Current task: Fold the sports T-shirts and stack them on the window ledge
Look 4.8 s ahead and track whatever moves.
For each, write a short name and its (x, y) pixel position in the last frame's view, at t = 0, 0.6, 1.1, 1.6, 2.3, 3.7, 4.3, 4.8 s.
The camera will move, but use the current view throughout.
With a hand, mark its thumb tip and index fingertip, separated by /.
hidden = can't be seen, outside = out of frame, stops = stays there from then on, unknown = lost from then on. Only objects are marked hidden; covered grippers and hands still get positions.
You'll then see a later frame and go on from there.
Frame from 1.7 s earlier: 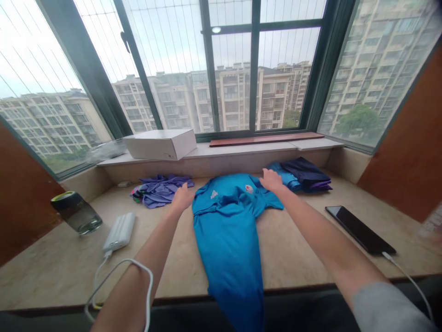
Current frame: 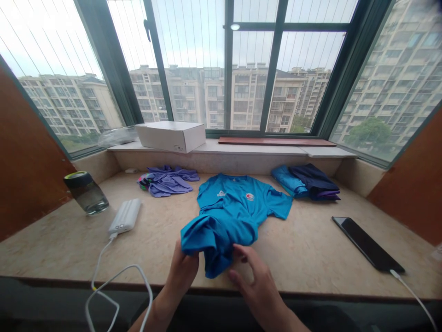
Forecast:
bright blue sports T-shirt: (231, 217) (234, 215) (234, 242) (235, 235) (234, 224) stops
left hand: (204, 237)/(202, 251) (197, 228)/(195, 236) (210, 235)/(219, 238) (216, 204)/(213, 195) (206, 194)/(198, 187) (210, 198)/(206, 193) stops
right hand: (230, 271)/(232, 246) (265, 224)/(264, 224) (276, 224)/(268, 219) (281, 200)/(279, 202) (281, 198)/(282, 202) (271, 184)/(271, 184) (250, 191)/(257, 190) (248, 185)/(247, 184)

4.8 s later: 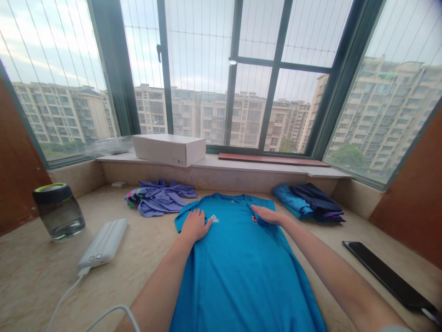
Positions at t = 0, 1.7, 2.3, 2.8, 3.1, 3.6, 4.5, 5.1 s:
bright blue sports T-shirt: (238, 256) (235, 257) (240, 257) (240, 246) (242, 246) (243, 247) (246, 241) (245, 279)
left hand: (212, 220)/(205, 213) (195, 199)/(195, 198) (214, 224)/(213, 218) (228, 210)/(224, 204) (219, 200)/(215, 196) (205, 201)/(202, 200) (212, 185)/(212, 187) (208, 222)/(210, 220)
right hand: (253, 205)/(251, 204) (252, 217)/(250, 211) (252, 217)/(250, 211) (252, 215)/(249, 211) (256, 204)/(255, 208) (262, 202)/(260, 199) (272, 189)/(270, 188) (292, 238)/(284, 234)

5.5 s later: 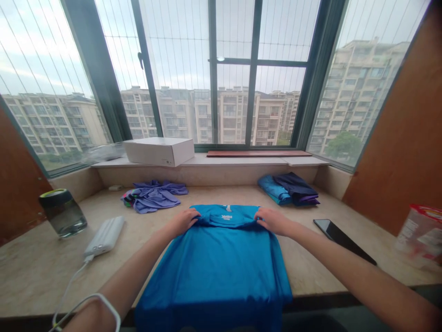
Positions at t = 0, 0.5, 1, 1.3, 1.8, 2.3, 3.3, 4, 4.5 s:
bright blue sports T-shirt: (221, 260) (222, 260) (221, 262) (223, 250) (232, 241) (231, 249) (219, 247) (227, 254) (237, 259)
left hand: (198, 220)/(202, 219) (192, 217)/(196, 212) (192, 218)/(190, 218) (189, 193)/(187, 197) (192, 175)/(189, 174) (180, 238)/(190, 234) (192, 257)/(191, 245) (198, 314)/(216, 295) (207, 263)/(213, 265)
right hand: (257, 222)/(254, 222) (259, 222)/(256, 220) (264, 221)/(269, 222) (269, 199)/(265, 203) (267, 171)/(270, 173) (283, 228)/(277, 228) (241, 228)/(235, 223) (268, 300)/(247, 295) unknown

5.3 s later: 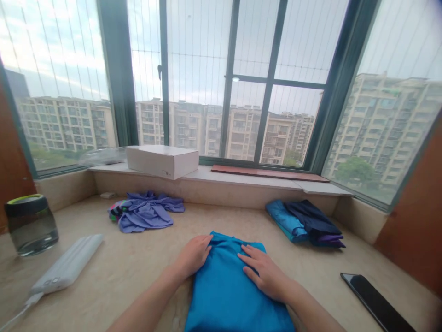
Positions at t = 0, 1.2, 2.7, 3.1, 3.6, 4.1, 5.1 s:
bright blue sports T-shirt: (231, 286) (238, 254) (249, 268) (241, 258) (239, 255) (234, 257) (237, 260)
left hand: (214, 247)/(219, 243) (229, 267)/(235, 247) (225, 250)/(229, 243) (215, 252)/(216, 230) (213, 245)/(226, 233) (220, 250)/(226, 240) (230, 258)/(233, 248)
right hand: (243, 271)/(237, 255) (249, 263)/(249, 242) (277, 271)/(268, 238) (267, 242)/(266, 234) (261, 250)/(259, 240) (249, 282)/(241, 262) (250, 296)/(237, 262)

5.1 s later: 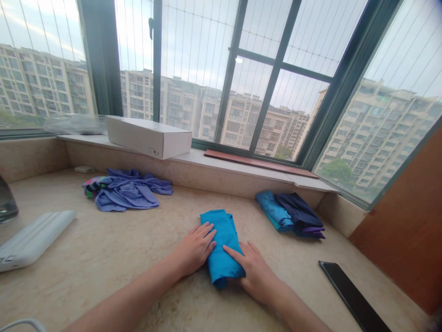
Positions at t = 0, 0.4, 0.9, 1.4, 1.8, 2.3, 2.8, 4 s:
bright blue sports T-shirt: (222, 246) (227, 238) (239, 247) (236, 269) (248, 275) (234, 267) (266, 245) (290, 214)
left hand: (216, 244)/(219, 234) (224, 276)/(234, 242) (225, 232)/(227, 234) (225, 235)/(228, 238) (236, 252)/(243, 250) (221, 230)/(225, 230) (210, 225)/(219, 237) (197, 213)/(202, 223)
right hand: (232, 281)/(223, 249) (237, 257)/(227, 250) (266, 227)/(234, 230) (246, 239)/(233, 237) (254, 231)/(242, 237) (244, 243)/(228, 245) (258, 222)/(252, 226) (251, 229)/(249, 219)

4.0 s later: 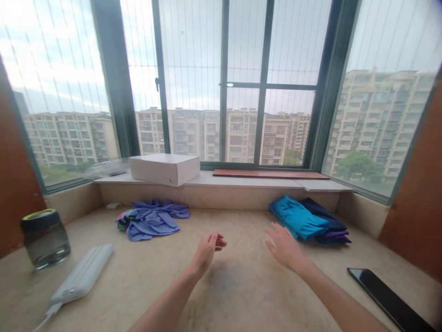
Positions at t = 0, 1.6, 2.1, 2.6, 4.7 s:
lavender printed sports T-shirt: (152, 219) (248, 249) (280, 257) (243, 257) (253, 224)
left hand: (216, 231)/(222, 241) (233, 276)/(240, 244) (205, 231)/(208, 224) (263, 304)/(267, 297) (166, 226)/(169, 229)
right hand: (270, 241)/(267, 231) (291, 235)/(279, 236) (326, 221)/(309, 222) (267, 269)/(249, 275) (336, 212)/(334, 215)

